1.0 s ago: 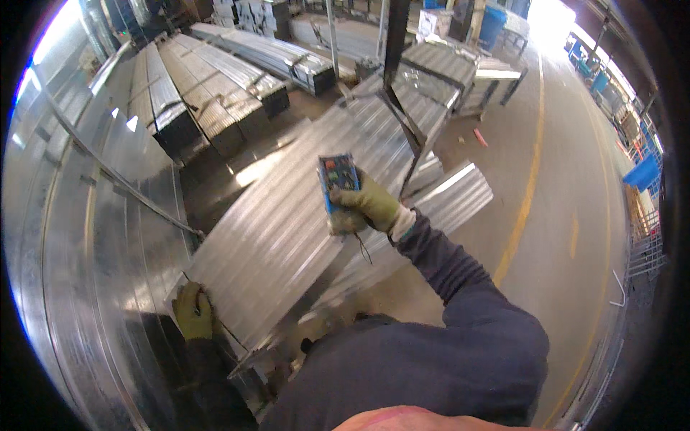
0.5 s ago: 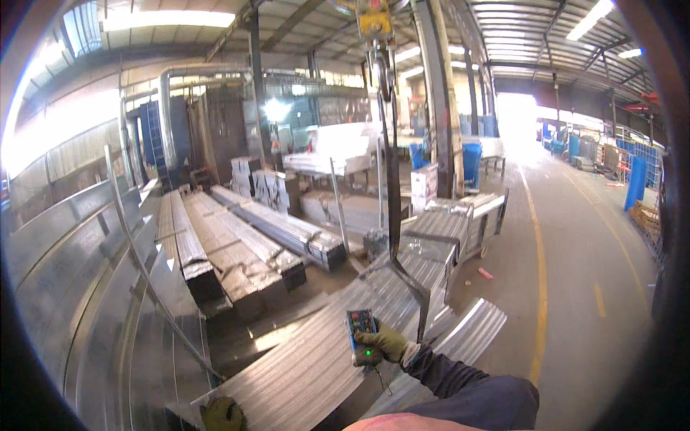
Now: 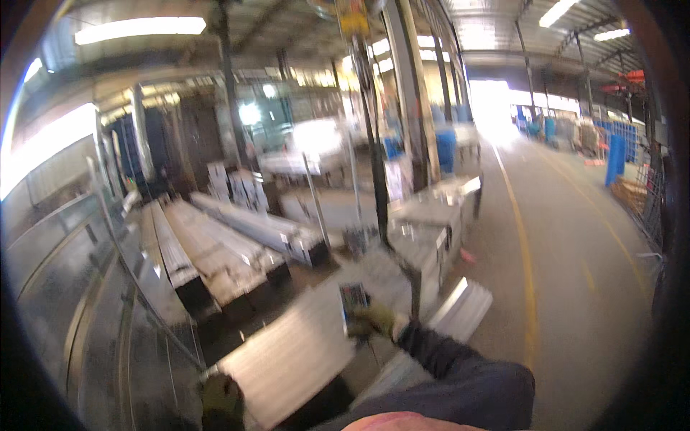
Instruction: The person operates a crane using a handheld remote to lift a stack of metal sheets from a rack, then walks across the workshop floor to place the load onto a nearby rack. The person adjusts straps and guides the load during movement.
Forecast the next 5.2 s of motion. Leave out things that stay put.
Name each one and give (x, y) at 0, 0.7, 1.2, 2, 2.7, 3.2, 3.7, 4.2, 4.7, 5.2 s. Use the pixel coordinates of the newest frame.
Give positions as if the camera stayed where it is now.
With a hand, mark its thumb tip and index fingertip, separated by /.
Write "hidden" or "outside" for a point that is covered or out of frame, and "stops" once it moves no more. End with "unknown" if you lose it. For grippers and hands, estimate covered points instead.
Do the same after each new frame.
blue crane remote control: (356, 309) (373, 289) (404, 313) (457, 350) (470, 338) (482, 335) (496, 332) (508, 338) (528, 322) (456, 251)
bundle of shiny metal profiles: (329, 318) (353, 333) (373, 316) (395, 336) (392, 347) (388, 347) (394, 340) stops
dark lifting strap: (385, 244) (385, 244) (385, 244) (385, 244) (385, 244) (385, 244) (385, 244) (424, 213) (408, 251) (419, 237)
yellow and black crane hook block: (353, 22) hidden hidden hidden hidden hidden hidden (375, 184) (345, 194) (372, 217)
left hand: (234, 386)/(230, 384) (228, 349)/(235, 342) (251, 339)/(261, 331) (278, 353)/(284, 342) (274, 367)/(277, 357) (296, 373)/(286, 368) (379, 293)/(367, 279) (401, 224)/(386, 222) (373, 242)/(368, 244) (396, 259)/(396, 258)
right hand: (349, 310)/(346, 299) (376, 271)/(368, 276) (411, 297)/(404, 300) (465, 332)/(459, 336) (477, 321)/(471, 327) (489, 318)/(483, 324) (502, 317)/(496, 322) (516, 323)/(508, 328) (534, 307)/(526, 313) (462, 236)/(451, 244)

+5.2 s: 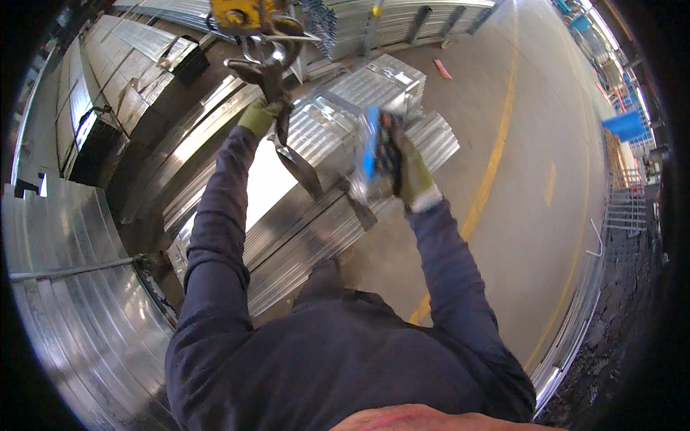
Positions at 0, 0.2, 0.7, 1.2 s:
blue crane remote control: (377, 154) (343, 78) (394, 98) (436, 216)
dark lifting strap: (281, 129) (280, 130) (295, 131) (326, 175)
yellow and black crane hook block: (250, 19) (281, 27) (364, 47) (402, 50)
left hand: (281, 100)/(286, 94) (288, 121)/(293, 114) (283, 110)/(286, 101) (293, 189)/(291, 182)
right hand: (403, 130)/(377, 127) (373, 51)/(342, 50) (420, 80)/(392, 72) (453, 194)/(435, 198)

